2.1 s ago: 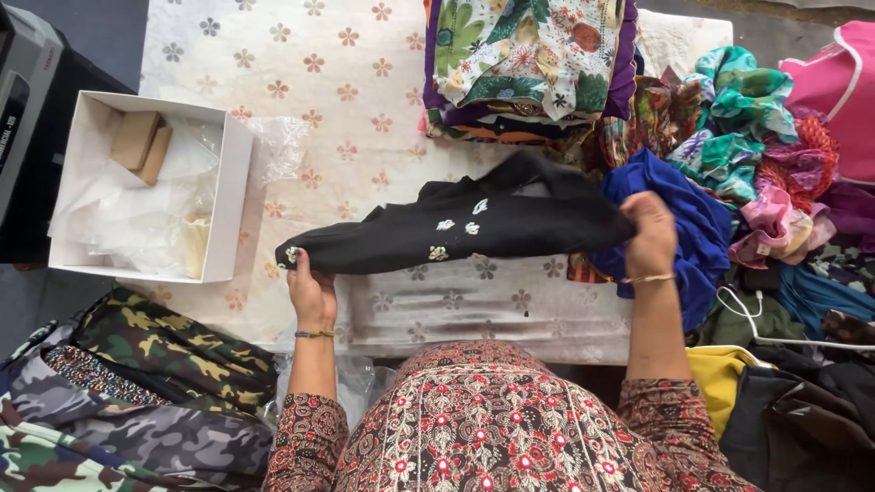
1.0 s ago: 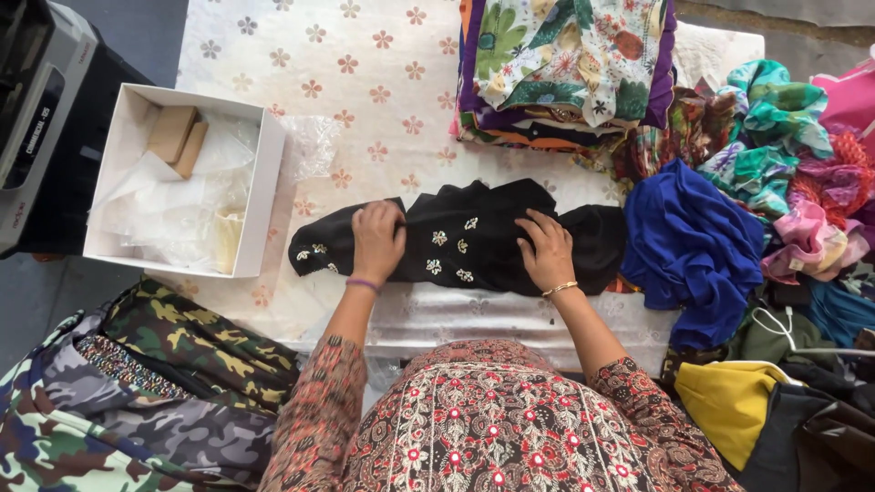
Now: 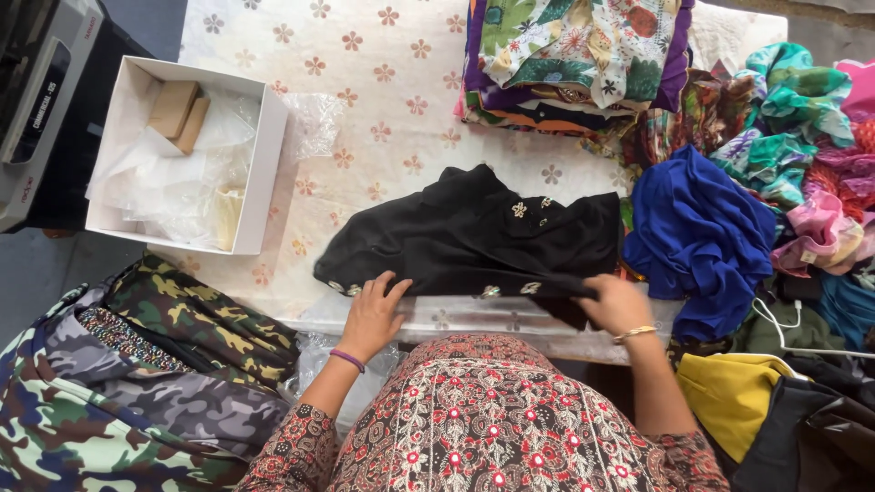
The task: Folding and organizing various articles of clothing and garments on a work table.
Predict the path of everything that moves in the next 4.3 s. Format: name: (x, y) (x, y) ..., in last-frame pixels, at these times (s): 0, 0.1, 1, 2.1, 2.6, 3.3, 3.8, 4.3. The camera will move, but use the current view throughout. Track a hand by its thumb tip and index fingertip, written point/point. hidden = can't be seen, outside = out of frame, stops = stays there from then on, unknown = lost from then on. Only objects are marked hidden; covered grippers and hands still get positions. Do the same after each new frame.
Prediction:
black garment with white embroidered motifs: (468, 246) (475, 245) (590, 193) (476, 186) (468, 195) (500, 221) (538, 233) (500, 213)
left hand: (401, 313)/(405, 282) (403, 313)/(406, 277) (410, 93)/(427, 81) (443, 312)/(460, 272) (419, 291)/(428, 287) (405, 268)/(414, 251) (448, 196)/(435, 155) (360, 163)/(368, 136)
right hand: (578, 303)/(582, 291) (602, 314)/(614, 302) (766, 382)/(746, 363) (466, 313)/(444, 298) (550, 251)/(542, 225) (644, 290)/(635, 266) (646, 293)/(637, 276) (632, 210)/(628, 192)

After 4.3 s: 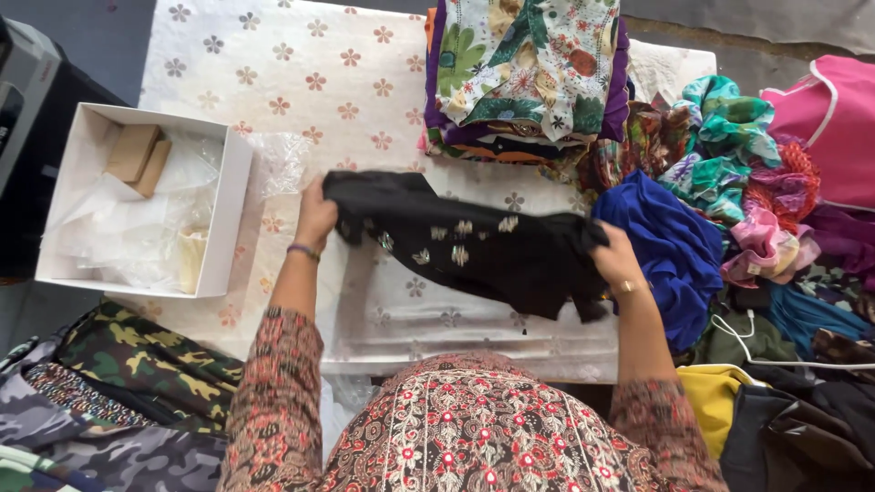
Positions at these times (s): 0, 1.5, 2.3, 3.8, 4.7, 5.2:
black garment with white embroidered motifs: (468, 246) (431, 258) (441, 265) (432, 263) (437, 243) (440, 236)
left hand: (332, 201)/(339, 176) (306, 203)/(302, 201) (367, 211)/(366, 194) (301, 174)/(298, 158) (360, 204)/(354, 170) (370, 313)/(359, 272)
right hand: (586, 241)/(581, 225) (513, 218)/(522, 195) (521, 222)/(529, 198) (536, 207)/(553, 190) (530, 206)/(546, 180) (528, 309)/(534, 279)

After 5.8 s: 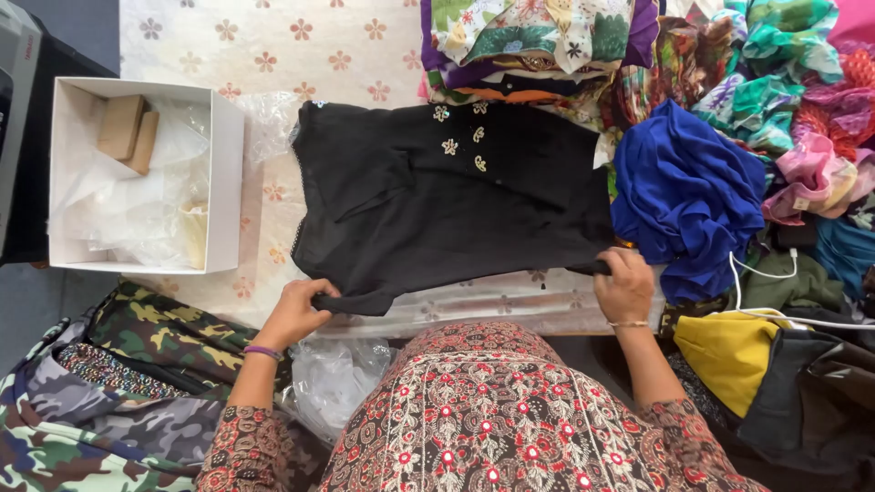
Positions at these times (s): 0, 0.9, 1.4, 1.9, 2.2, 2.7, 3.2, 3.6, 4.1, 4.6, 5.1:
black garment with white embroidered motifs: (454, 198) (437, 167) (444, 168) (447, 163) (443, 162) (439, 165) (431, 177) (440, 175) (443, 175) (439, 180) (433, 178)
left hand: (328, 309)/(332, 294) (302, 128)/(298, 135) (300, 224)/(289, 226) (303, 211)/(294, 219) (278, 186)/(265, 186) (352, 191)/(338, 160) (401, 183)/(401, 168) (462, 209)/(456, 184) (482, 196)/(483, 182) (414, 185)/(415, 175) (477, 225)/(461, 184)
right hand: (598, 271)/(597, 257) (580, 180)/(583, 156) (568, 212)/(558, 193) (584, 206)/(577, 184) (617, 196)/(610, 188) (641, 187)/(634, 174) (558, 181)/(553, 150) (560, 211)/(577, 182) (566, 219)/(593, 188) (578, 199)/(590, 171) (533, 177)/(534, 165)

